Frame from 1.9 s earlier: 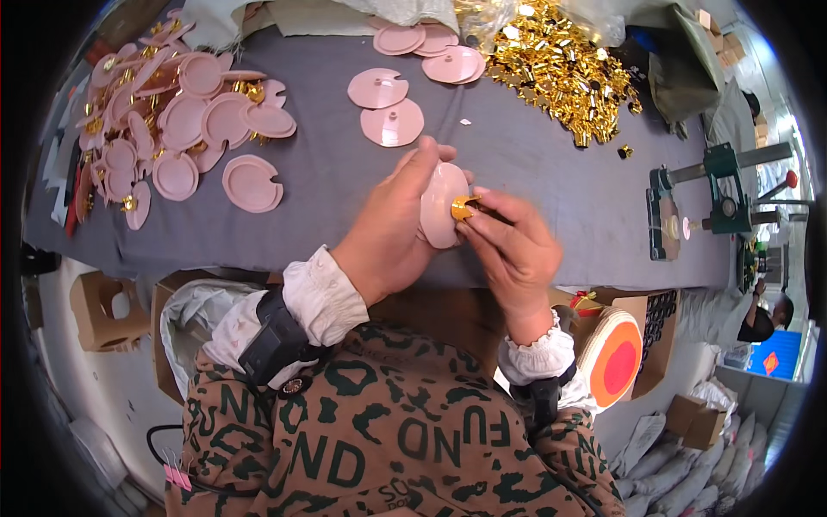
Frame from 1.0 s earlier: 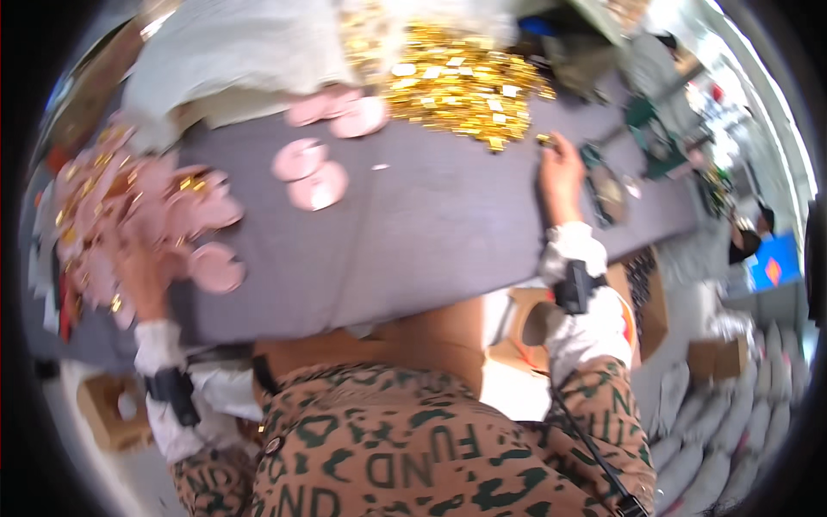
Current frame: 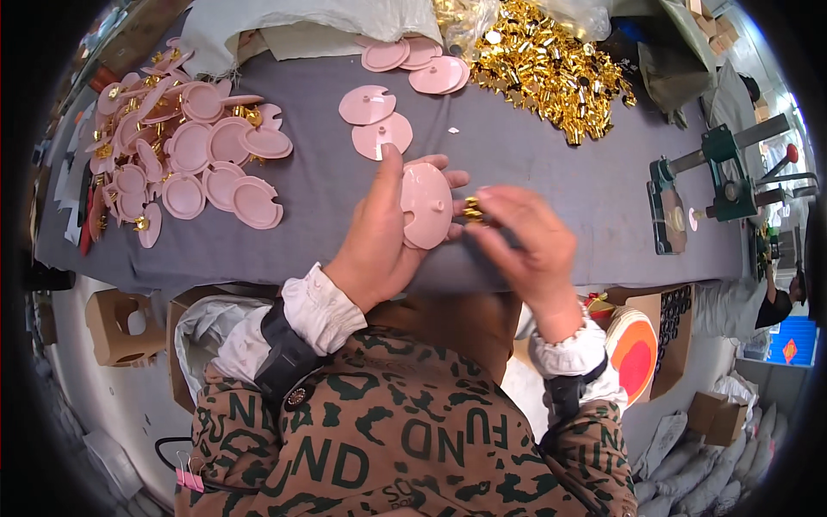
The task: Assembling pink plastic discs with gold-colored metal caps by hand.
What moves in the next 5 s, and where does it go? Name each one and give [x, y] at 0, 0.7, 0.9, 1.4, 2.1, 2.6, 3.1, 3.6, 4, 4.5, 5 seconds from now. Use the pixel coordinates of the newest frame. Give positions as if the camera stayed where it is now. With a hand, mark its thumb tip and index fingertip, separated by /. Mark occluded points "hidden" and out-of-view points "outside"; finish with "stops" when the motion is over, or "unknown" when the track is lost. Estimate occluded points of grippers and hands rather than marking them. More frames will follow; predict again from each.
pink plastic disc: [425, 204] [440, 224] [437, 231] [340, 221] [134, 183] [168, 213] stops
gold metal cap: [472, 208] [411, 246] [405, 246] [310, 259] hidden hidden hidden hidden hidden hidden hidden
pink plastic disc: hidden hidden hidden hidden hidden [370, 184] [424, 215] [423, 214] [407, 233] [384, 261] [135, 167]
gold metal cap: hidden hidden hidden hidden hidden [573, 162] [446, 212] [445, 235] [452, 250] hidden hidden
left hand: [381, 147]/[444, 162] [399, 163]/[459, 183] [404, 171]/[462, 199] [321, 211]/[336, 190] [103, 187]/[105, 168] [318, 128]/[388, 127] [388, 161]/[448, 171] [391, 164]/[447, 178] [419, 201]/[458, 192] [404, 295]/[432, 223] [135, 165]/[117, 145]
right hand: [485, 219]/[494, 192] [458, 251]/[458, 227] [457, 255]/[460, 225] [377, 271]/[369, 228] [586, 175]/[594, 160] [566, 164]/[572, 152] [443, 230]/[452, 217] [442, 254]/[452, 242] [445, 263]/[449, 250] [418, 268]/[399, 273] [375, 196]/[378, 194]

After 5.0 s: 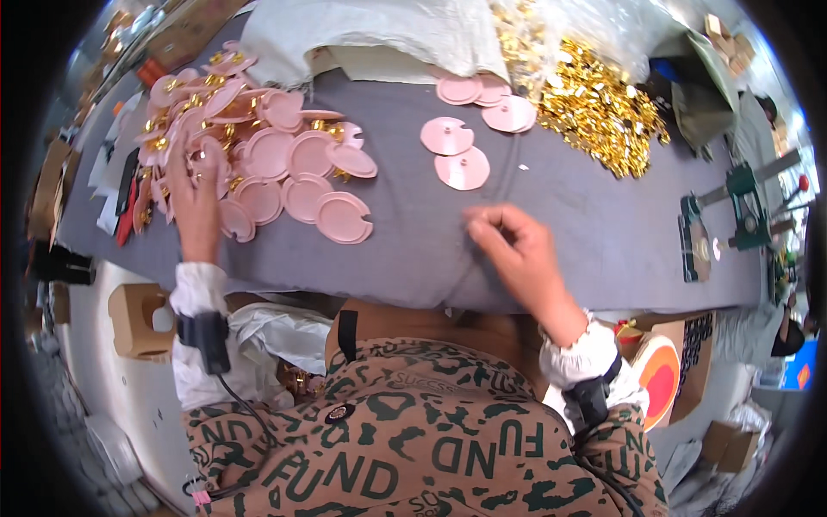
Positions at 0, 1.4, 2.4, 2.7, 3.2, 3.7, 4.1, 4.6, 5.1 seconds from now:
pink plastic disc: [508, 114] [508, 114] [497, 167] hidden hidden hidden hidden hidden hidden
pink plastic disc: hidden hidden [538, 178] [547, 159] [520, 171] [509, 165] [510, 166] [532, 184] [541, 208]
stack of pink plastic discs: [461, 167] [493, 163] [491, 160] [474, 152] [506, 168] [495, 166] [499, 168] [519, 187] [524, 208]
gold metal cap: hidden hidden hidden hidden hidden hidden hidden [573, 207] [559, 224]
handful of gold metal caps: hidden hidden hidden hidden hidden [582, 149] [612, 201] [623, 196] [623, 196]
left hand: [213, 163]/[189, 139] [488, 144]/[493, 125] [502, 150]/[502, 120] [478, 137]/[473, 115] [515, 171]/[509, 136] [500, 153]/[501, 131] [498, 154]/[504, 131] [518, 161]/[533, 152] [539, 177]/[547, 185]
right hand: [470, 225]/[469, 223] [492, 186]/[510, 147] [515, 203]/[535, 161] [550, 170]/[548, 160] [548, 143]/[548, 131] [583, 168]/[584, 144] [602, 217]/[613, 195] [580, 212]/[578, 195] [565, 229]/[556, 216]

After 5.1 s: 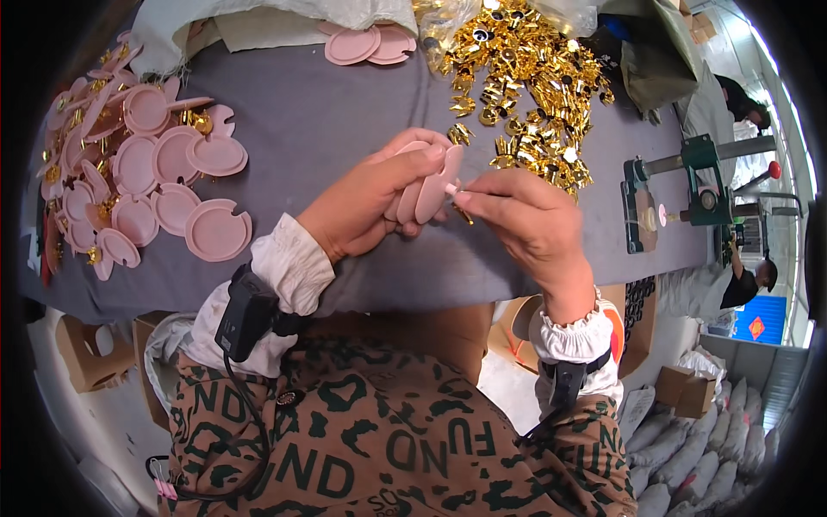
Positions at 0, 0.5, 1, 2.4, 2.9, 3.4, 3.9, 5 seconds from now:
pink plastic disc: [439, 184] [455, 204] [462, 241] hidden hidden hidden hidden hidden
stack of pink plastic discs: [417, 185] [431, 206] [443, 230] [121, 137] [317, 220] [177, 143] [135, 125] hidden
gold metal cap: [463, 204] [487, 216] [485, 254] hidden hidden hidden hidden hidden
gold metal cap: hidden hidden hidden [498, 128] [362, 229] hidden hidden hidden
left hand: [433, 145]/[449, 152] [454, 166]/[470, 170] [486, 215]/[489, 201] [128, 132]/[114, 110] [290, 165]/[339, 147] [200, 165]/[185, 122] [119, 121]/[141, 83] [176, 152]/[178, 117]
right hand: [472, 209]/[457, 196] [483, 218]/[480, 201] [498, 252]/[492, 241] [483, 143]/[484, 119] [370, 241]/[362, 221] [416, 216]/[420, 174] [506, 171]/[515, 157] [437, 228]/[435, 198]

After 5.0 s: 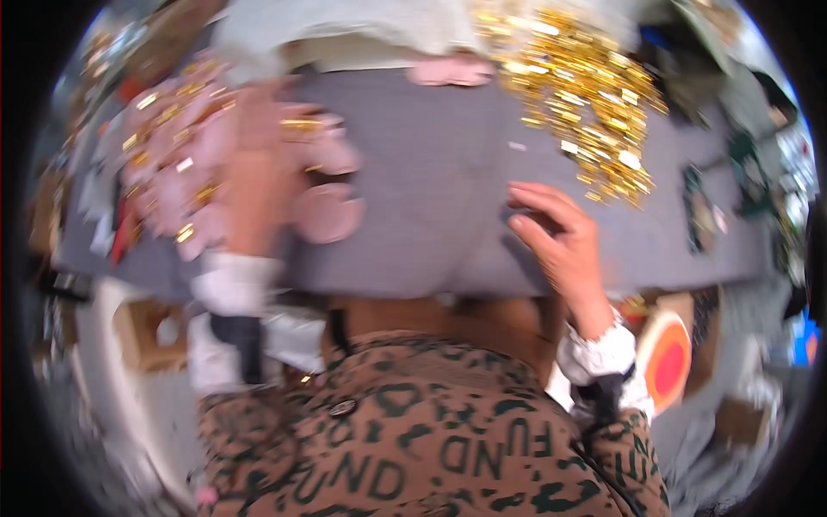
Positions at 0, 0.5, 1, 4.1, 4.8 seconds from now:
stack of pink plastic discs: hidden [312, 109] [506, 241] hidden hidden
gold metal cap: hidden [603, 199] [523, 264] hidden hidden
left hand: [286, 147]/[288, 119] [281, 113]/[305, 82] [501, 182]/[532, 208] unknown
right hand: [519, 220]/[517, 194] [590, 205]/[600, 190] [528, 262]/[524, 253] [489, 149]/[483, 142] [490, 138]/[495, 113]

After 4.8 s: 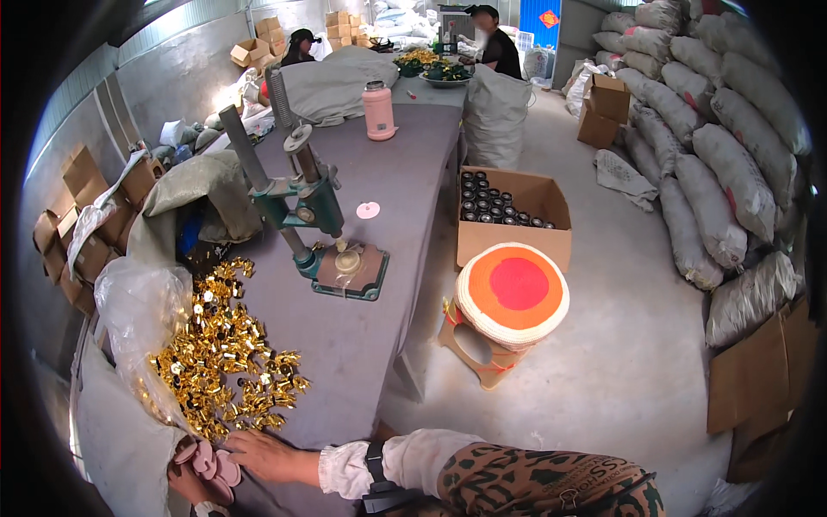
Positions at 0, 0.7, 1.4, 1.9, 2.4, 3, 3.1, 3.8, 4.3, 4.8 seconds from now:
bunch of pink plastic discs: [211, 465] [214, 471] [236, 458] [229, 455] stops
stack of pink plastic discs: hidden hidden hidden [274, 501] outside outside outside outside outside outside
pink plastic disc: hidden hidden [266, 467] [266, 467] [256, 458] outside outside hidden hidden hidden
pink plastic disc: hidden hidden [285, 511] [285, 511] [285, 511] [285, 511] [285, 511] outside outside hidden
pink plastic disc: hidden hidden [206, 472] [206, 472] [206, 472] [206, 472] [206, 472] [206, 472] [204, 469] outside
left hand: [183, 456]/[180, 452] [184, 444]/[191, 436] [239, 488]/[226, 480] [280, 495]/[253, 485] outside/[235, 513] outside outside outside outside outside
right hand: [248, 463]/[229, 455] [237, 463]/[232, 457] [294, 417]/[279, 413] [297, 422]/[282, 410] [265, 454]/[251, 449] outside outside outside/[259, 516] [218, 470]/[207, 469] outside/[272, 515]

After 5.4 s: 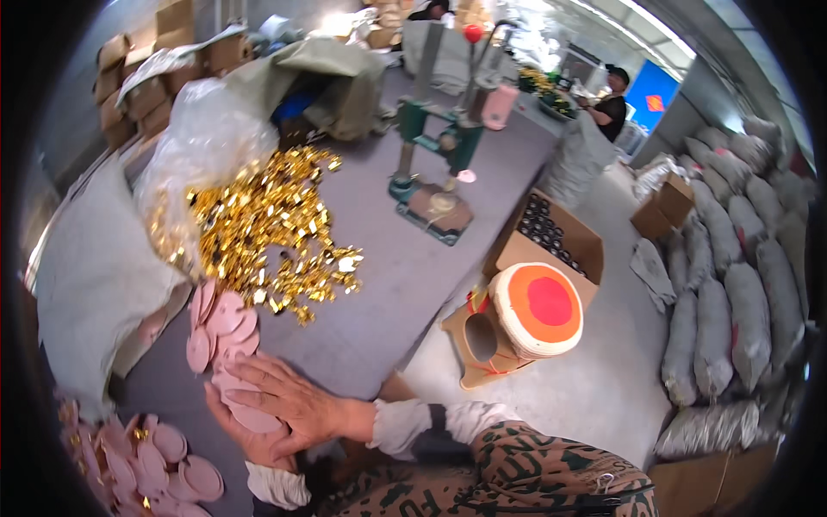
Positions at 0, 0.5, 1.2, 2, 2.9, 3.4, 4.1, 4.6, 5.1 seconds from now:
stack of pink plastic discs: [251, 401] [258, 385] [236, 406] [269, 449] hidden [277, 422] [272, 415] [280, 415] [246, 428]
gold metal cap: hidden hidden hidden hidden hidden [320, 283] [293, 398] [295, 407] hidden
left hand: [218, 391]/[228, 363] [233, 391]/[240, 357] [204, 412]/[229, 379] [251, 431]/[277, 415] unknown
right hand: [265, 445]/[235, 392] [262, 406]/[250, 368] [300, 302]/[294, 295] [305, 416]/[285, 416] [320, 359]/[306, 344] [325, 292]/[320, 277] [307, 403]/[291, 394] [316, 410]/[299, 411] [285, 427]/[269, 408]

